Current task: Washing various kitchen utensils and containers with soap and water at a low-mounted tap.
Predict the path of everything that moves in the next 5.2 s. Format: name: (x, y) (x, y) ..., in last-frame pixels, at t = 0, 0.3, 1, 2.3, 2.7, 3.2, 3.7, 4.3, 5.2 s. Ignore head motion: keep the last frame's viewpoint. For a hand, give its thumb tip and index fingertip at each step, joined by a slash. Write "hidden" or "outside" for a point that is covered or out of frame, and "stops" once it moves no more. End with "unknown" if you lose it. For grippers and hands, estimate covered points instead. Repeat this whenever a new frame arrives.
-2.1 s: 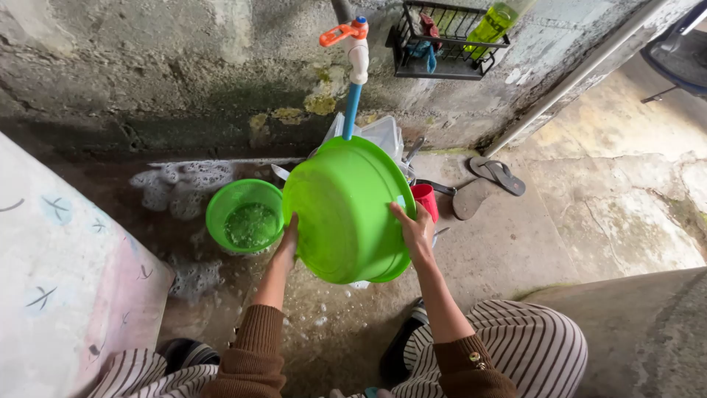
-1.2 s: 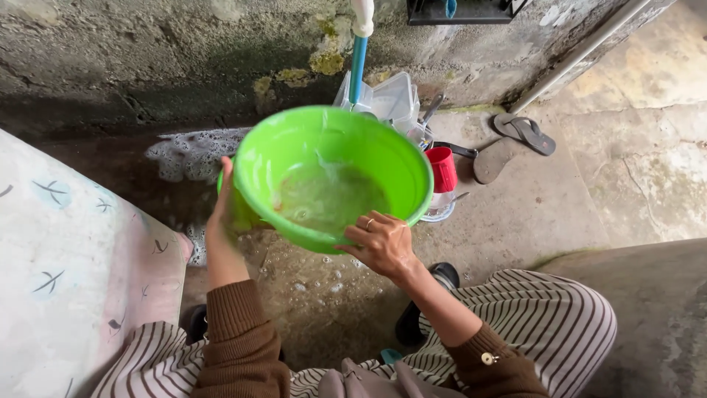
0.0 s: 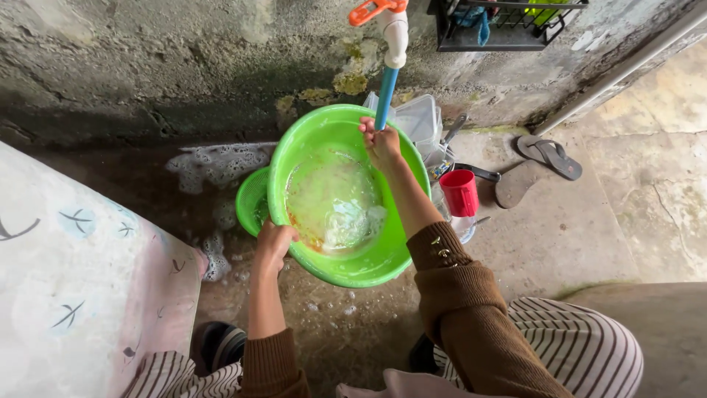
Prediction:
large green plastic basin: (347, 196) (346, 200) (335, 225) (440, 174) (440, 155) (422, 163) (367, 205) (320, 186) (300, 170)
left hand: (295, 234)/(291, 215) (292, 236)/(286, 218) (282, 236)/(279, 236) (378, 203)/(381, 202) (386, 179)/(387, 184) (351, 182)/(351, 178) (296, 201)/(296, 206) (261, 191)/(259, 192) (273, 191)/(269, 186)
right hand: (369, 123)/(363, 120) (371, 119)/(372, 133) (412, 221)/(410, 213) (483, 157)/(491, 118) (476, 152)/(479, 109) (508, 151)/(512, 120) (429, 163)/(429, 152) (362, 122)/(356, 123) (362, 142)/(354, 135)

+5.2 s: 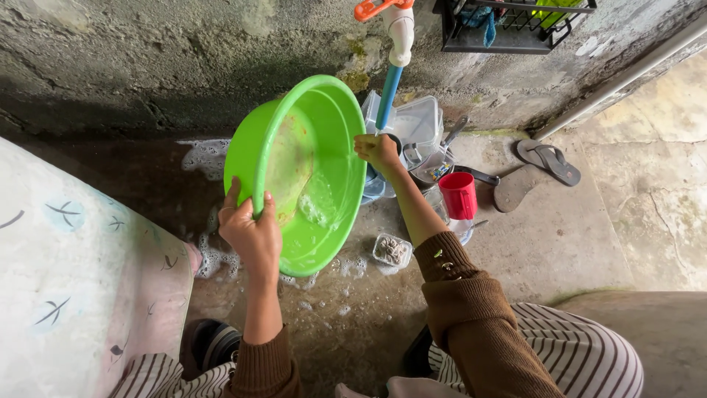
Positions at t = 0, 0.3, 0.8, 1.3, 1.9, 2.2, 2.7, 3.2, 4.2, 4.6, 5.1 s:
large green plastic basin: (298, 175) (301, 153) (319, 161) (379, 184) (454, 151) (447, 155) (429, 145) (388, 146) (318, 150) (299, 152) (319, 147)
left hand: (269, 196)/(265, 191) (265, 198)/(260, 188) (260, 214)/(254, 211) (304, 211)/(305, 215) (387, 211)/(388, 210) (380, 208)/(383, 198) (369, 210)/(376, 202) (345, 212)/(327, 191) (304, 204)/(297, 191) (303, 208)/(289, 196) (314, 212)/(310, 207)
right hand: (362, 145)/(354, 137) (368, 148)/(366, 141) (398, 158)/(399, 147) (451, 159)/(450, 153) (504, 138)/(507, 131) (490, 101)/(525, 62) (471, 123)/(497, 76) (472, 159)/(476, 150) (390, 125)/(397, 125) (362, 121)/(356, 123) (396, 142)/(415, 134)

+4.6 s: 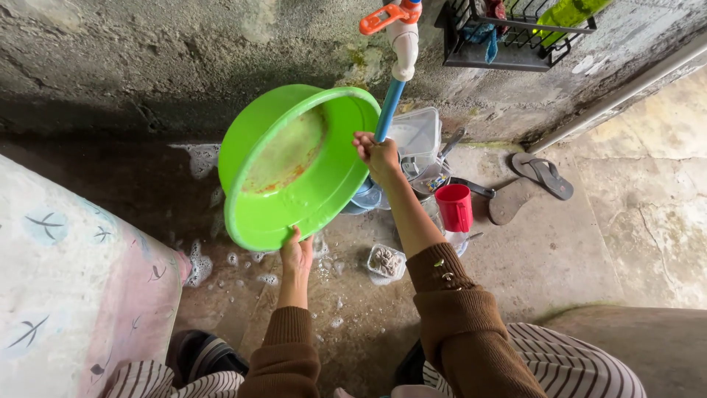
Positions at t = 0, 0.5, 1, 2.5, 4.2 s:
large green plastic basin: (298, 166) (320, 162) (367, 157) (454, 163) outside
left hand: (300, 224)/(286, 210) (311, 228)/(308, 222) (318, 216)/(318, 213) (361, 155)/(366, 167) (393, 139)/(395, 141)
right hand: (364, 136)/(358, 138) (399, 160)/(419, 153) (446, 176)/(457, 177) (508, 232)/(518, 239) outside

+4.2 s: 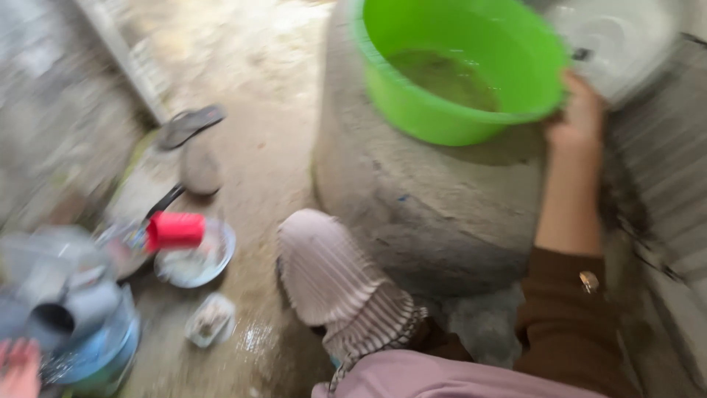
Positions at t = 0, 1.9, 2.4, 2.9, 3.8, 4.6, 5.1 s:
left hand: (18, 328)/(28, 322) (30, 355)/(39, 341) (47, 349)/(53, 336) (52, 364)/(59, 356) outside (196, 322)/(167, 323) (289, 337)/(289, 321)

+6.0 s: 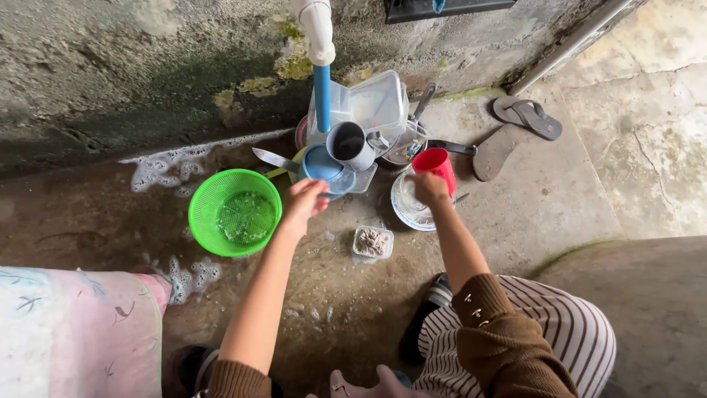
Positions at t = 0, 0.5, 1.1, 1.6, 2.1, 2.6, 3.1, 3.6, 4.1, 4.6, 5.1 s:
clear drinking glass: (410, 190) (404, 185) (361, 210) (296, 251) (295, 251) (304, 250) (302, 268) (298, 285) (294, 279) (305, 273) (291, 277)
soapy grey dishcloth: (372, 241) (372, 241) (372, 241) (354, 233) (353, 235) (361, 232) (355, 237) (304, 277) (300, 259) (312, 241) (298, 266)
left hand: (327, 183)/(330, 185) (318, 211)/(320, 213) (322, 204)/(325, 209) (285, 234)/(290, 239) (287, 236)/(290, 242) (294, 235)/(298, 240) (288, 245)/(294, 244) (281, 254)/(309, 251) (289, 240)/(302, 233) (283, 240)/(310, 230) (287, 239)/(302, 228)
right hand: (417, 182)/(408, 180) (399, 195)/(407, 191) (378, 196)/(374, 205) (350, 235)/(360, 231) (364, 238)/(361, 226) (361, 228)/(368, 227) (367, 204)/(361, 223) (329, 228)/(311, 237) (296, 244)/(299, 229) (299, 235)/(303, 228) (298, 256)/(302, 241)

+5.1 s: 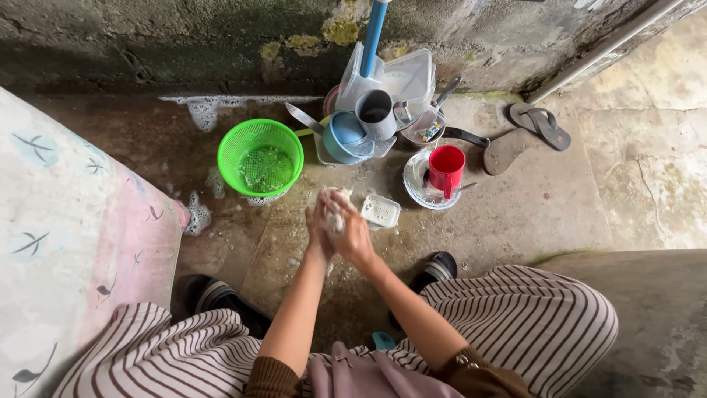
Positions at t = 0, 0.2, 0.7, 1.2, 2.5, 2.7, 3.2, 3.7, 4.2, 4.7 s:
clear drinking glass: (327, 221) (348, 217) (328, 224) (350, 224) (344, 218) (339, 218) (346, 212) (342, 211) (350, 209) (350, 207)
soapy grey dishcloth: (337, 210) (370, 197) (330, 211) (360, 186) (363, 212) (360, 225) (376, 215) (373, 205) (363, 163) (381, 175)
left hand: (320, 195)/(332, 191) (329, 193)/(345, 196) (329, 194)/(349, 194) (338, 192)/(350, 200) (329, 195)/(339, 192) (326, 191)/(343, 193) (334, 186)/(346, 186) (337, 186)/(354, 184) (345, 186)/(356, 189) (343, 186)/(356, 192)
right hand: (328, 212)/(333, 199) (353, 193)/(352, 184) (336, 208)/(331, 195) (348, 183)/(349, 186) (358, 202)/(358, 195) (346, 222)/(343, 202) (357, 207)/(356, 193) (360, 198)/(356, 180) (349, 163)/(353, 162) (365, 169)/(364, 175)

